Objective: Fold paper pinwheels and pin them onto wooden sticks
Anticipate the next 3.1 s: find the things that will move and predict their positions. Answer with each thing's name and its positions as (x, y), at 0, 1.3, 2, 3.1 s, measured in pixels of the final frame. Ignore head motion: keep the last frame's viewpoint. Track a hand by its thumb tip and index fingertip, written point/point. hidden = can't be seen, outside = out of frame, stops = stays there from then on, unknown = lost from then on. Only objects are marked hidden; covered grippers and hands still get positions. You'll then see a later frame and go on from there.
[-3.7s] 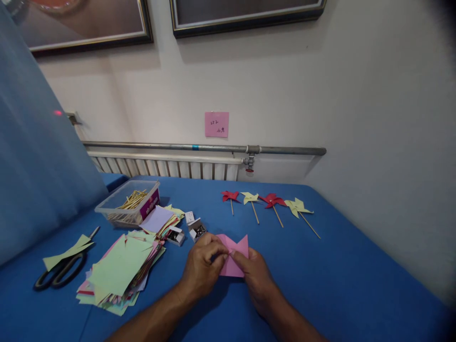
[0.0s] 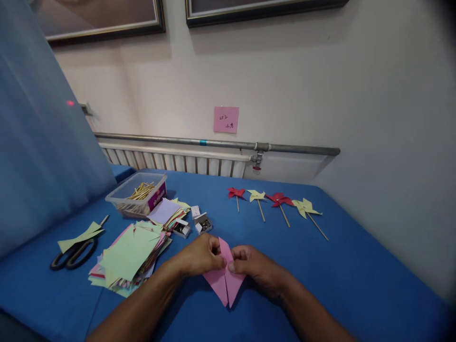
pink paper pinwheel: (225, 272) (225, 268) (235, 244) (238, 246)
left hand: (223, 266)/(222, 264) (221, 258)/(217, 258) (224, 231)/(220, 234) (226, 241)/(233, 248)

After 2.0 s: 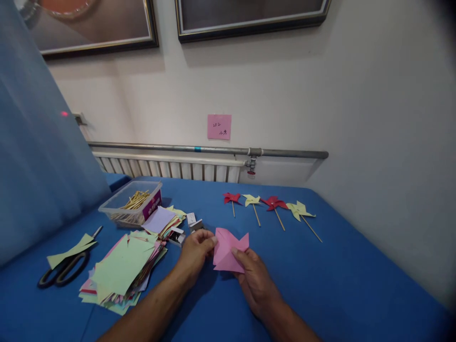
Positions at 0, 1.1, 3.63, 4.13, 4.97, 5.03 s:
pink paper pinwheel: (230, 251) (233, 253) (226, 255) (222, 270) (227, 252) (230, 249)
left hand: (218, 238)/(215, 241) (220, 249)/(229, 255) (225, 250)/(215, 256) (221, 269)/(216, 270) (219, 244)/(217, 244) (219, 241)/(216, 244)
right hand: (231, 245)/(227, 245) (228, 249)/(226, 246) (225, 248)/(221, 252) (225, 275)/(223, 272) (227, 251)/(224, 245) (229, 248)/(226, 244)

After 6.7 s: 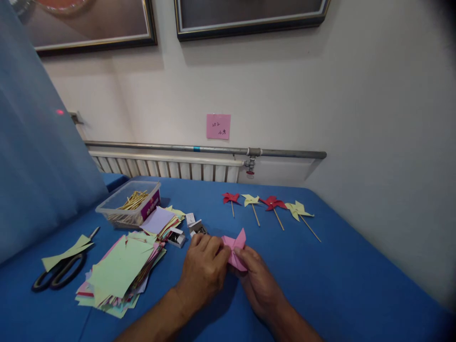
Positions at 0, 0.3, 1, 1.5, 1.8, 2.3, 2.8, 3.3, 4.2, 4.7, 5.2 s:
right hand: (231, 246)/(227, 246) (229, 246)/(223, 241) (229, 246)/(224, 243) (224, 252)/(221, 247) (232, 245)/(231, 245) stops

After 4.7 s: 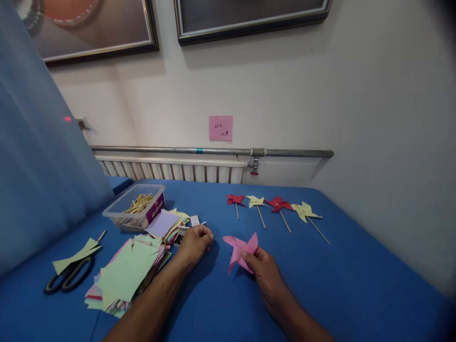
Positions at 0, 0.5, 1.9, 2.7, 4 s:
small metal thumbtack: hidden (208, 234) (217, 257) (217, 254) (233, 257)
left hand: (213, 236)/(211, 237) (209, 233)/(207, 235) (213, 260)/(220, 262) (214, 254)/(216, 260) (228, 256)/(227, 263)
right hand: (239, 249)/(236, 249) (239, 251)/(236, 250) (239, 251)/(237, 251) (238, 250)/(236, 248) (229, 252)/(225, 250)

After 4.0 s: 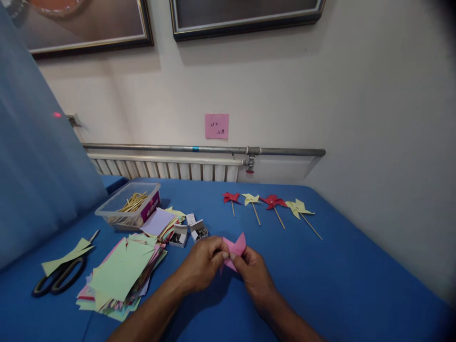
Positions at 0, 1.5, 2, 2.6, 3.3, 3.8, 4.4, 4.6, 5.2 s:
left hand: (224, 253)/(223, 260) (224, 253)/(223, 259) (224, 253)/(224, 259) (224, 253)/(224, 259) (224, 253)/(225, 259) (224, 252)/(224, 259) (225, 253)/(226, 260) (224, 255)/(226, 261) (233, 254)/(228, 245)
right hand: (225, 249)/(221, 247) (226, 249)/(223, 249) (226, 249)/(224, 251) (226, 250)/(225, 251) (227, 250)/(228, 254) (227, 249)/(228, 252) (226, 253)/(227, 251) (226, 253)/(226, 250) (229, 251)/(225, 244)

